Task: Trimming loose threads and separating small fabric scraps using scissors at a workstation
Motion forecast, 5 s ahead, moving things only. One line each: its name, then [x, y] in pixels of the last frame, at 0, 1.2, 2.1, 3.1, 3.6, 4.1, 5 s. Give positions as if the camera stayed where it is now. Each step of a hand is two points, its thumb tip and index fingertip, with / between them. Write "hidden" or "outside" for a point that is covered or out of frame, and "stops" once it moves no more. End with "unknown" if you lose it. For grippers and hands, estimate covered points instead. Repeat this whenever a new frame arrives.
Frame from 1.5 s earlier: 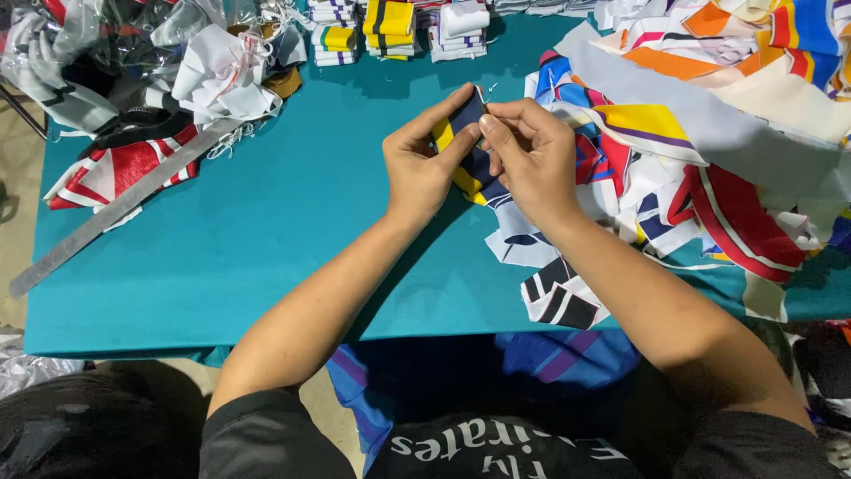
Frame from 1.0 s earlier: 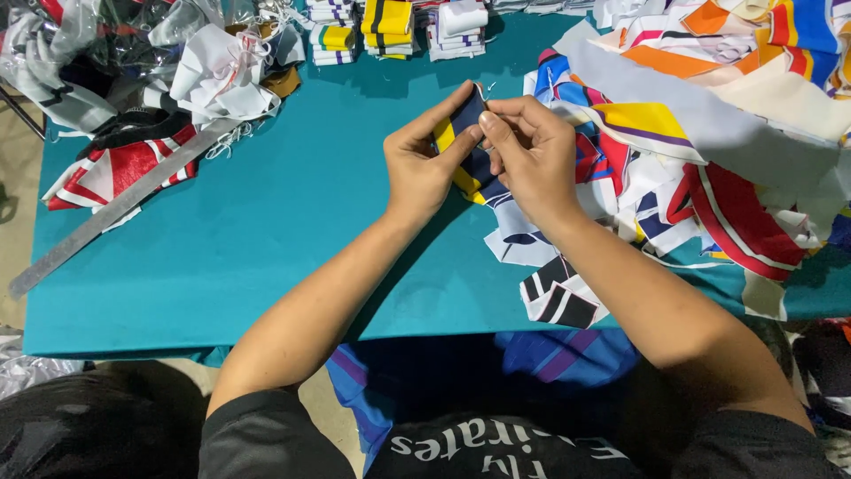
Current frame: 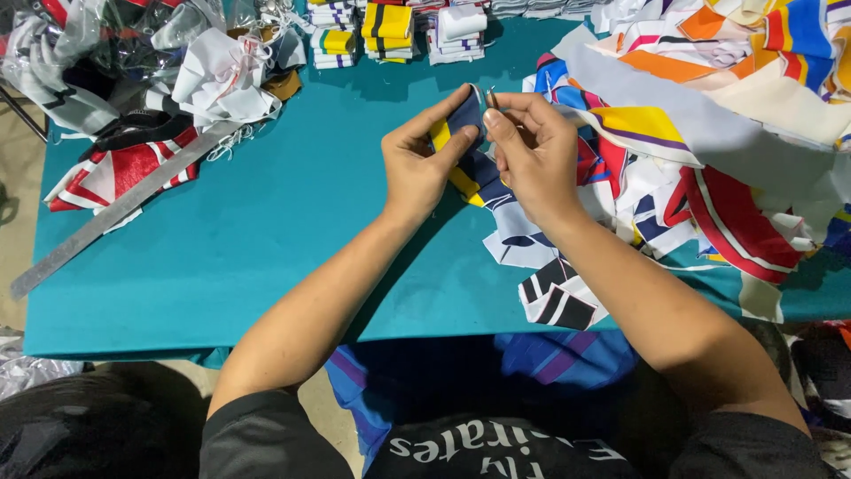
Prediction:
navy and yellow striped fabric strip: [471, 160] [460, 146] [455, 138] [484, 145] [468, 154] [455, 145] [455, 147]
small black thread snips: [493, 104] [507, 137] [553, 117] [559, 108] [505, 135] [490, 144] [491, 142]
left hand: [473, 129]/[465, 92] [440, 110]/[452, 90] [409, 112]/[389, 129] [453, 107]/[445, 122] [464, 112]/[459, 164] [444, 110]/[433, 79] [422, 106]/[446, 85]
right hand: [489, 115]/[486, 101] [462, 150]/[483, 167] [511, 122]/[525, 144] [517, 106]/[528, 127] [471, 142]/[498, 190] [465, 157]/[474, 174] [463, 150]/[478, 187]

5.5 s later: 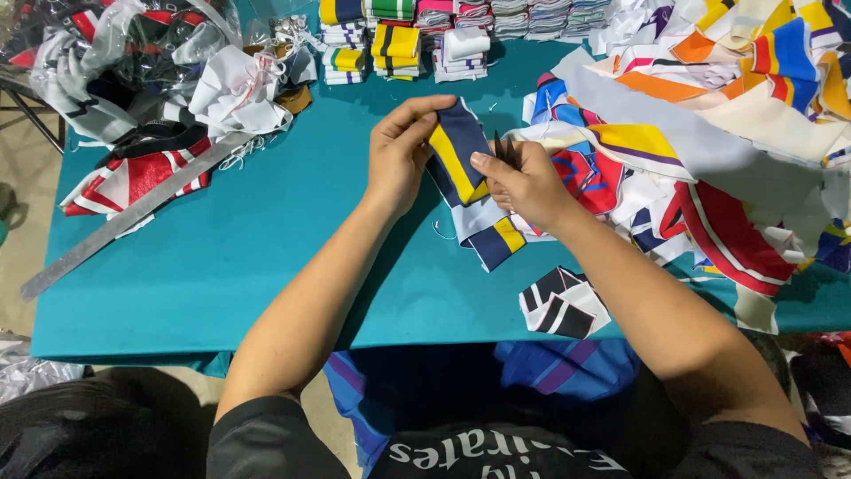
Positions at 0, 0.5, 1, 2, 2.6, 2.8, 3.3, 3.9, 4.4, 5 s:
navy and yellow striped fabric strip: [463, 160] [467, 164] [465, 169] [463, 164] [475, 173] [474, 173] [468, 166] stops
small black thread snips: [505, 153] [538, 124] [503, 148] [499, 146] [512, 138] [511, 140] [505, 141] [492, 137] [517, 142] [488, 140]
left hand: [437, 117]/[455, 92] [437, 119]/[443, 89] [447, 124]/[461, 126] [449, 115]/[453, 65] [471, 130]/[497, 94] [465, 128]/[491, 113] [465, 127]/[467, 97] [463, 134]/[455, 98] [447, 125]/[461, 110] [464, 132]/[459, 104]
right hand: [473, 155]/[482, 184] [530, 118]/[517, 117] [471, 154]/[476, 163] [471, 146]/[484, 177] [492, 135]/[493, 165] [486, 137]/[492, 172] [500, 136]/[491, 131] [482, 143]/[479, 125] [487, 145]/[492, 136] [477, 147]/[475, 133]

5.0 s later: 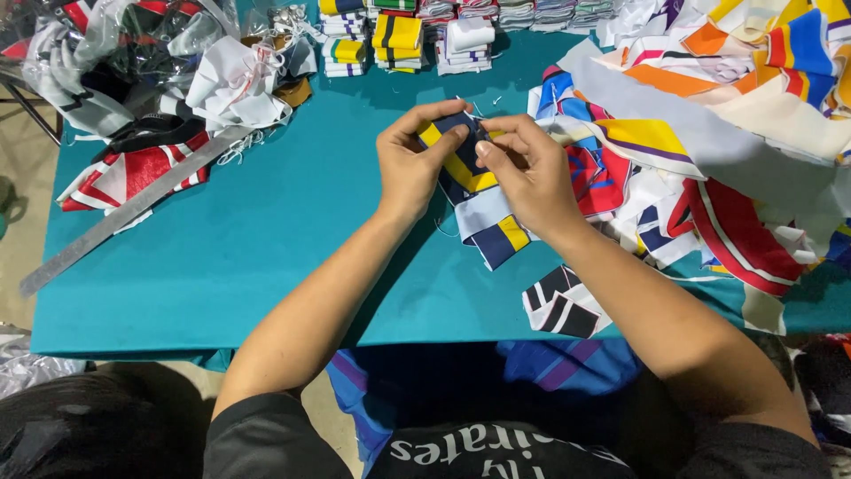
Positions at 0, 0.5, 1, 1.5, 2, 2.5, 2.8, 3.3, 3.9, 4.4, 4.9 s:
left hand: [467, 127]/[462, 98] [477, 133]/[471, 101] [483, 137]/[476, 102] [485, 138]/[475, 99] [485, 137]/[476, 95] [489, 141]/[479, 98] stops

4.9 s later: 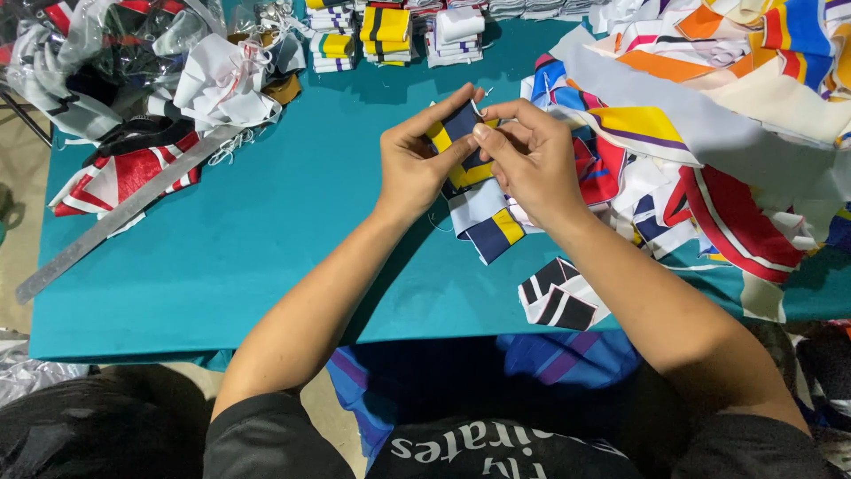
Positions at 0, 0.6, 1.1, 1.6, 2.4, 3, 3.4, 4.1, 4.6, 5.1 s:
navy and yellow striped fabric strip: [471, 162] [471, 160] [472, 161] [472, 163] [465, 158] [467, 161] [466, 161] [469, 172] [453, 146] [464, 159]
small black thread snips: [484, 117] [484, 113] [486, 113] [486, 114] [519, 108] [526, 123] [525, 123] [530, 117] [497, 140] [505, 136]
left hand: [477, 138]/[469, 91] [479, 140]/[472, 91] [481, 143]/[473, 91] [483, 144]/[475, 91] [451, 111]/[454, 84] [476, 128]/[476, 101] [465, 120]/[473, 102] [468, 144]/[491, 152] [442, 115]/[450, 75] [455, 125]/[469, 101]
right hand: [478, 130]/[477, 121] [478, 127]/[477, 117] [482, 125]/[479, 115] [481, 125]/[478, 112] [500, 102]/[490, 101] [475, 118]/[474, 125] [484, 115]/[482, 126] [502, 110]/[492, 118] [453, 145]/[467, 160] [475, 139]/[481, 162]

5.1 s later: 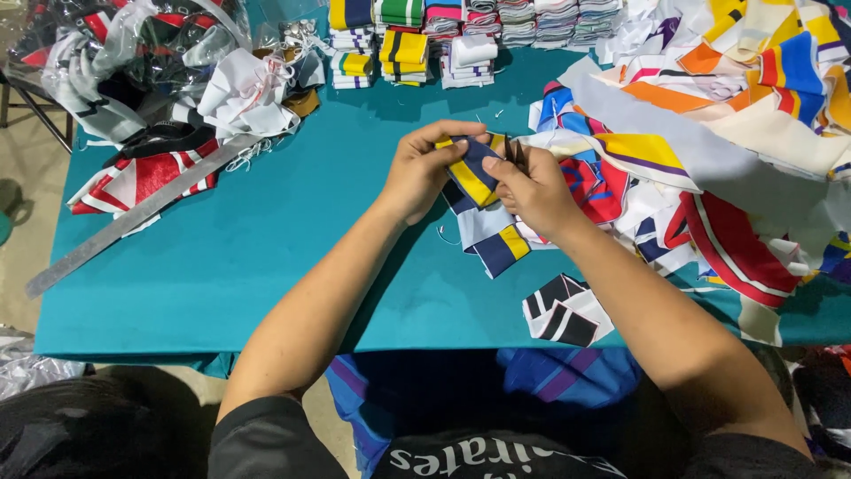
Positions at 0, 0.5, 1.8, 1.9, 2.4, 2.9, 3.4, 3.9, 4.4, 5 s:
small black thread snips: [515, 156] [514, 156] [487, 142] stops
left hand: [468, 143]/[481, 122] [454, 133]/[470, 116] [477, 142]/[471, 107] [479, 143]/[473, 107] [486, 151]/[480, 108] [488, 151]/[482, 108] [475, 137]/[478, 106] [473, 138]/[467, 105] [479, 141]/[470, 106] [481, 143]/[473, 105]
right hand: [486, 157]/[491, 179] [487, 156]/[489, 177] [489, 151]/[481, 134] stops

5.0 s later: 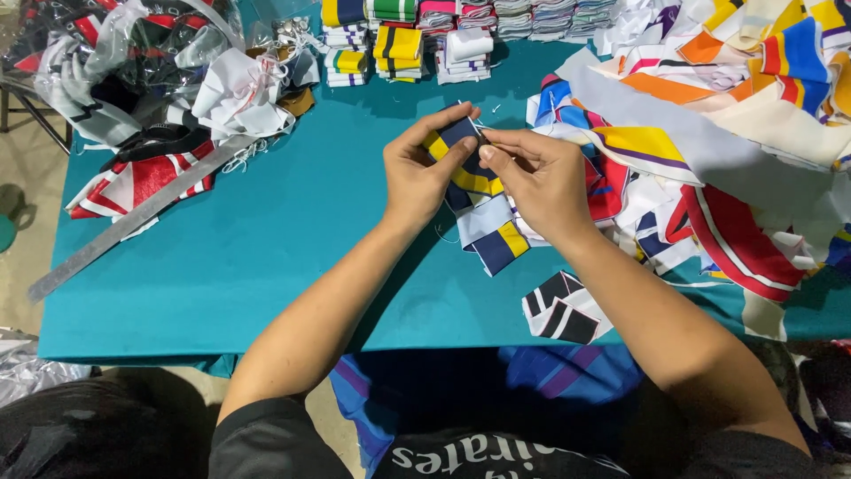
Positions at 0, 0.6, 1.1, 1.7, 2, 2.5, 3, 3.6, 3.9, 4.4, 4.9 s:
navy and yellow striped fabric strip: [469, 170] [470, 169] [470, 169] [484, 186] [464, 167] stops
small black thread snips: [487, 140] [486, 138] [504, 130] [515, 128] [491, 137] stops
left hand: [478, 140]/[469, 102] [481, 142]/[470, 99] [463, 131]/[468, 116] [464, 161]/[499, 162] [454, 125]/[457, 97] [460, 124]/[452, 100] [467, 130]/[457, 102] [473, 134]/[461, 106] [475, 136]/[462, 105] [479, 137]/[463, 100] [480, 138]/[466, 98]
right hand: [487, 146]/[482, 130] [486, 146]/[480, 131] [499, 135]/[493, 119] [510, 129]/[499, 124] [493, 138]/[485, 128] [484, 148]/[478, 136] stops

